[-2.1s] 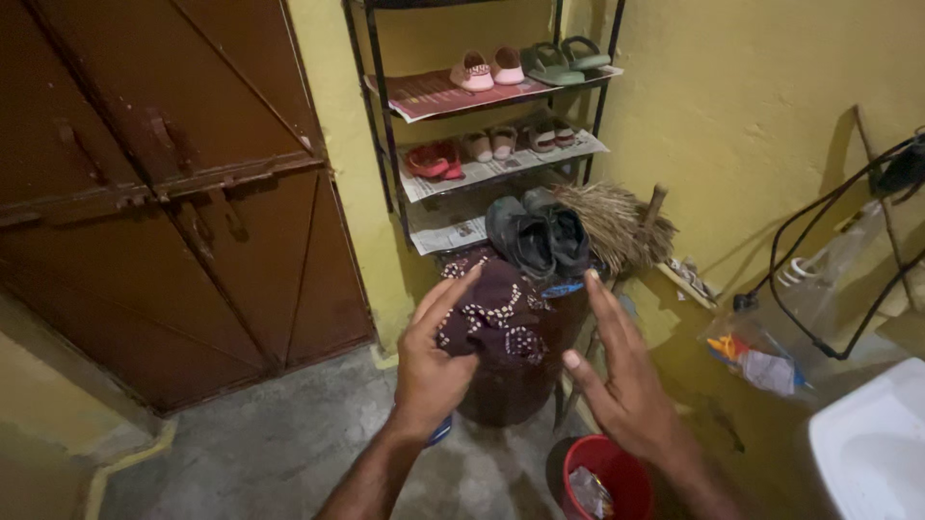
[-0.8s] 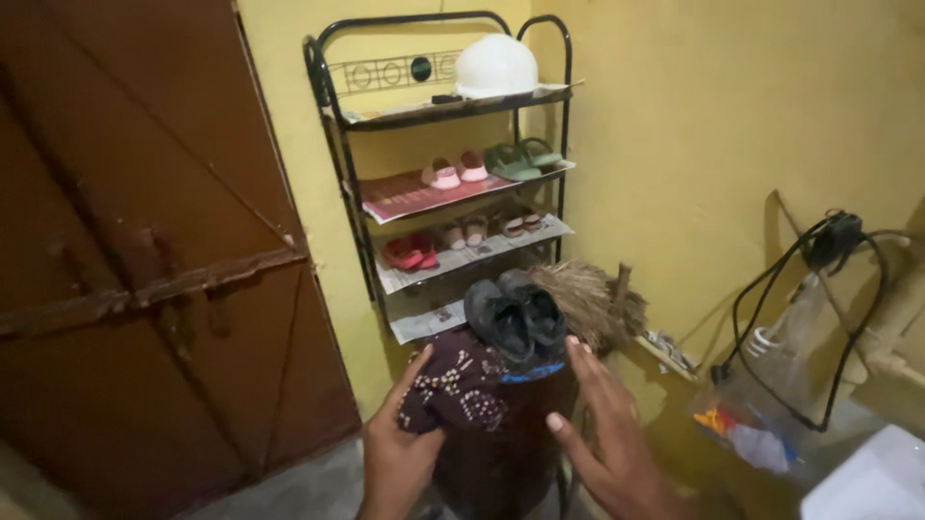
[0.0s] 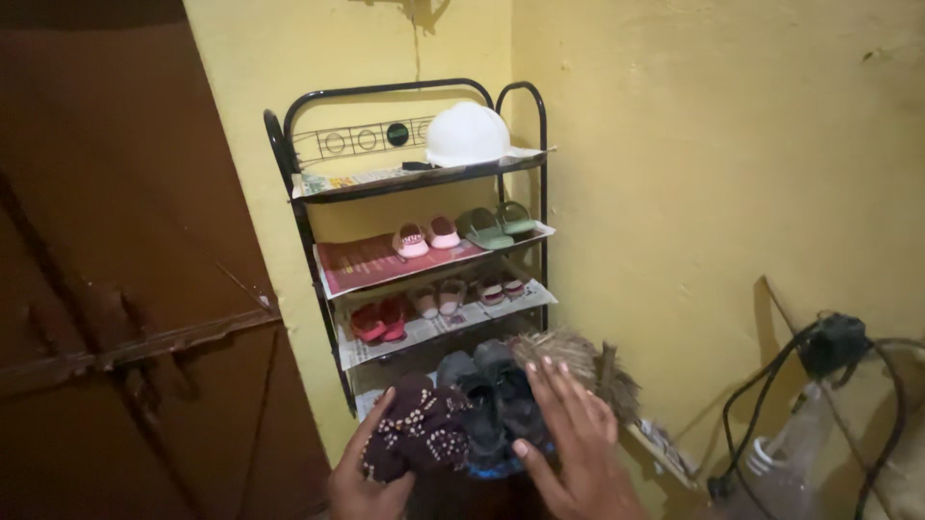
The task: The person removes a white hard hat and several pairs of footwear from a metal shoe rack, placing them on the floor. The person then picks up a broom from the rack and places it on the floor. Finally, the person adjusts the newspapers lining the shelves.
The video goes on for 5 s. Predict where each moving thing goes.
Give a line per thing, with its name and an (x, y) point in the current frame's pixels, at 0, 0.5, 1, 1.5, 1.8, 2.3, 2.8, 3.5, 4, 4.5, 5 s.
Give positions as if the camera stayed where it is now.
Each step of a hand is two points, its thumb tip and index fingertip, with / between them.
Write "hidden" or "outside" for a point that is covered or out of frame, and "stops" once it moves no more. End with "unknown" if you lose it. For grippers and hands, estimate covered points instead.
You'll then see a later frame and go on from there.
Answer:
dark purple dotted cloth: (416, 430) (441, 394) (439, 325) (425, 256) (422, 229) (414, 247) (412, 251) (426, 263) (424, 279) (432, 280) (482, 283)
left hand: (415, 461)/(389, 393) (436, 426)/(413, 369) (439, 351)/(420, 305) (425, 284)/(404, 240) (419, 252)/(404, 209) (416, 268)/(390, 228) (415, 274)/(392, 231) (427, 284)/(406, 243) (429, 297)/(404, 260) (437, 299)/(413, 260) (477, 317)/(460, 275)
right hand: (522, 442)/(538, 368) (533, 399)/(545, 339) (517, 347)/(524, 300) (500, 279)/(508, 236) (507, 247)/(513, 204) (511, 242)/(517, 202) (510, 248)/(516, 208) (516, 259)/(522, 220) (520, 269)/(521, 232) (519, 272)/(522, 235) (508, 304)/(503, 269)

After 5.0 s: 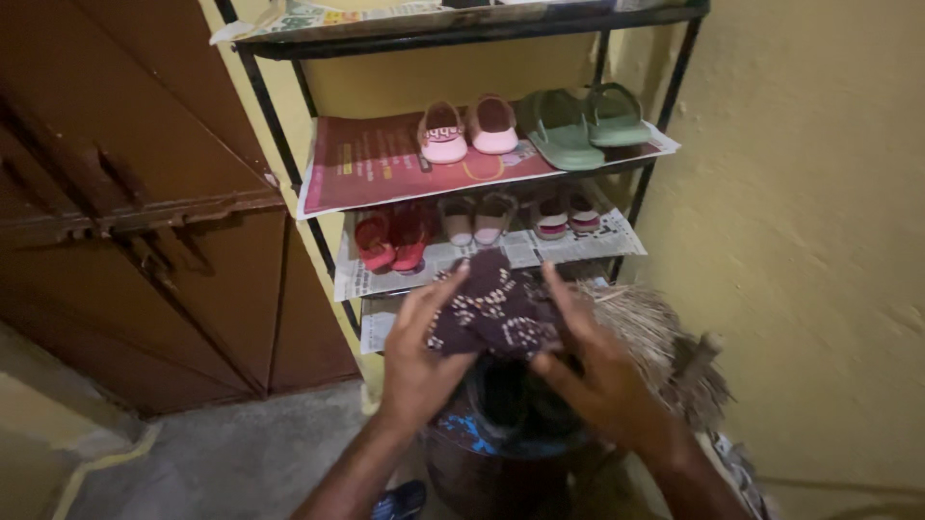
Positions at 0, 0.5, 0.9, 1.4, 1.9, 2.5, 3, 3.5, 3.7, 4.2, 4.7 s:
dark purple dotted cloth: (491, 306) (456, 291) (465, 239) (442, 242) (417, 233) stops
left hand: (480, 345)/(461, 269) (434, 357)/(423, 261) (371, 309)/(380, 258) (351, 279)/(353, 234) (345, 188)/(342, 156) (378, 32)/outside (379, 57)/outside (382, 56)/outside (380, 55)/outside (382, 55)/outside (383, 60)/outside
right hand: (536, 359)/(555, 270) (471, 322)/(473, 279) (476, 259)/(498, 231) (440, 269)/(472, 224) (464, 184)/(469, 173) outside outside outside outside outside outside

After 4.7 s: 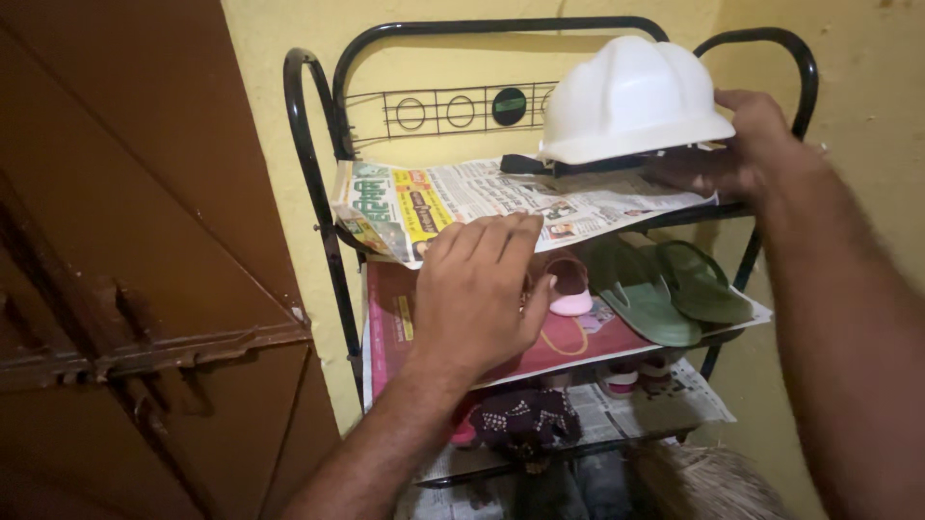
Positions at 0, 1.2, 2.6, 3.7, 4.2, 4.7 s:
white hard hat: (633, 101) (688, 200) (739, 303) outside outside outside
left hand: (547, 282)/(531, 216) (551, 296)/(537, 226) (559, 350)/(563, 303) outside outside outside
right hand: (721, 95)/(684, 111) (833, 209)/(765, 170) (840, 343)/(782, 274) outside outside outside

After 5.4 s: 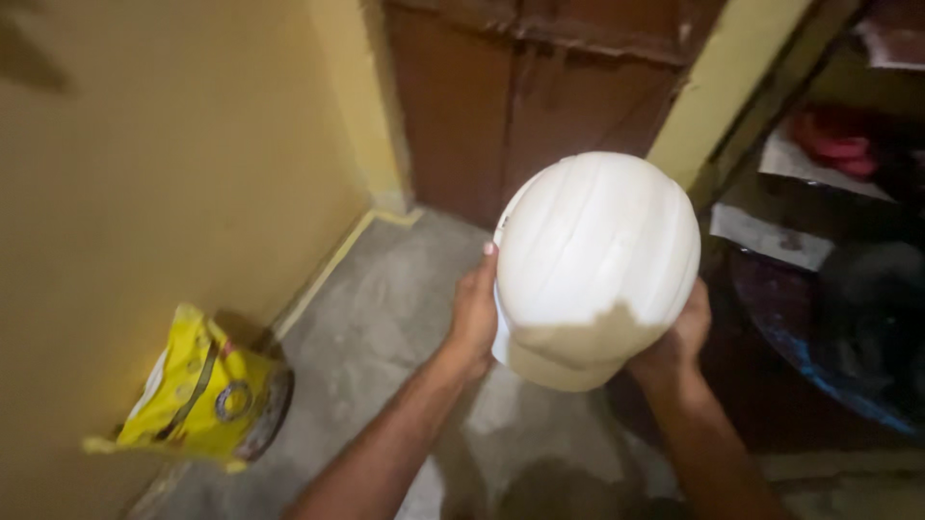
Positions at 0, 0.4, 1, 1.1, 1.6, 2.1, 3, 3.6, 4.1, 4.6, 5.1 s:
white hard hat: (596, 267) (499, 289) (367, 364) (347, 369) (276, 359) (242, 346) (251, 339) (257, 338) (260, 340) (245, 335) (265, 356)
left hand: (491, 246)/(532, 256) (389, 298)/(426, 305) (219, 387)/(268, 386) (192, 390)/(239, 401) (104, 387)/(139, 387) (91, 355)/(101, 354) (131, 339)/(142, 324) (160, 348)/(164, 334) (194, 355)/(169, 334) (210, 362)/(163, 324) (211, 340)/(176, 313)
right hand: (679, 271)/(644, 240) (574, 290)/(545, 277) (368, 357)/(376, 362) (337, 371)/(352, 361) (230, 352)/(260, 349) (183, 324)/(212, 322) (206, 315)/(231, 306) (204, 312)/(240, 298) (218, 317)/(250, 300) (206, 335)/(246, 312) (237, 347)/(270, 312)

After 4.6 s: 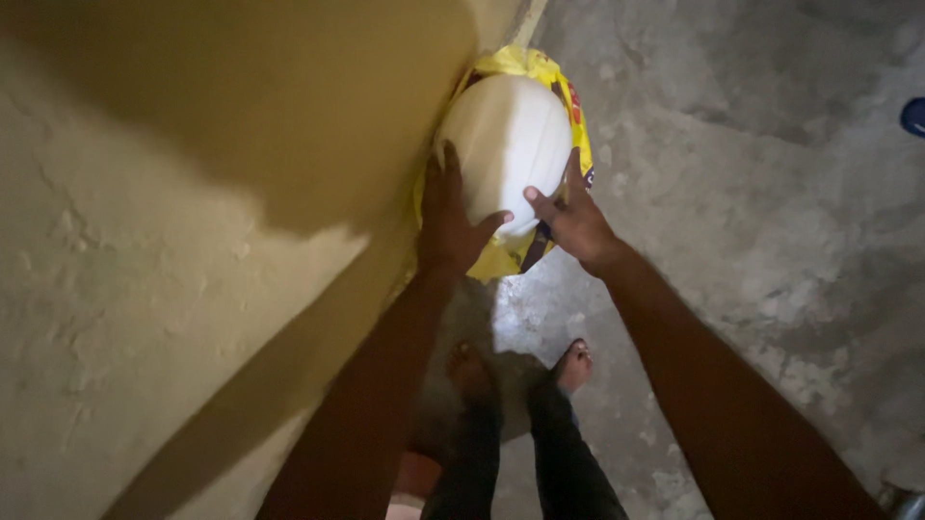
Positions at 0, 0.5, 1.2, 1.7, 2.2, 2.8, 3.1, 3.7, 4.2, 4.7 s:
white hard hat: (504, 153) (475, 226) stops
left hand: (510, 222)/(445, 146) (555, 212)/(498, 146) outside unknown
right hand: (525, 187)/(570, 142) (589, 228)/(652, 168) outside unknown

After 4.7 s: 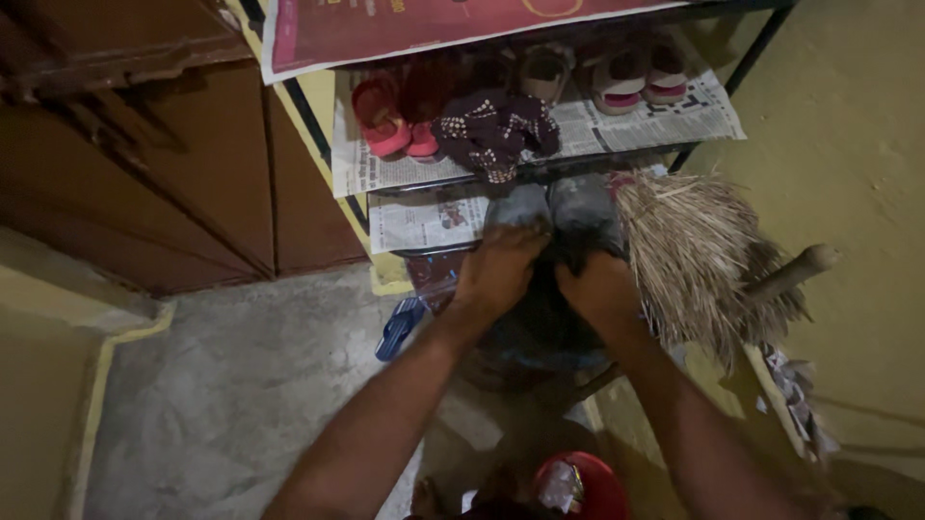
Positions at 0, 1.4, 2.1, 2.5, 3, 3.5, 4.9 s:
pair of black shoes: (554, 260) (448, 351) (252, 470) outside outside outside outside
left hand: (525, 269)/(547, 236) (362, 406)/(384, 372) outside outside outside outside outside
right hand: (558, 266)/(583, 266) (424, 388)/(437, 380) outside outside outside outside outside

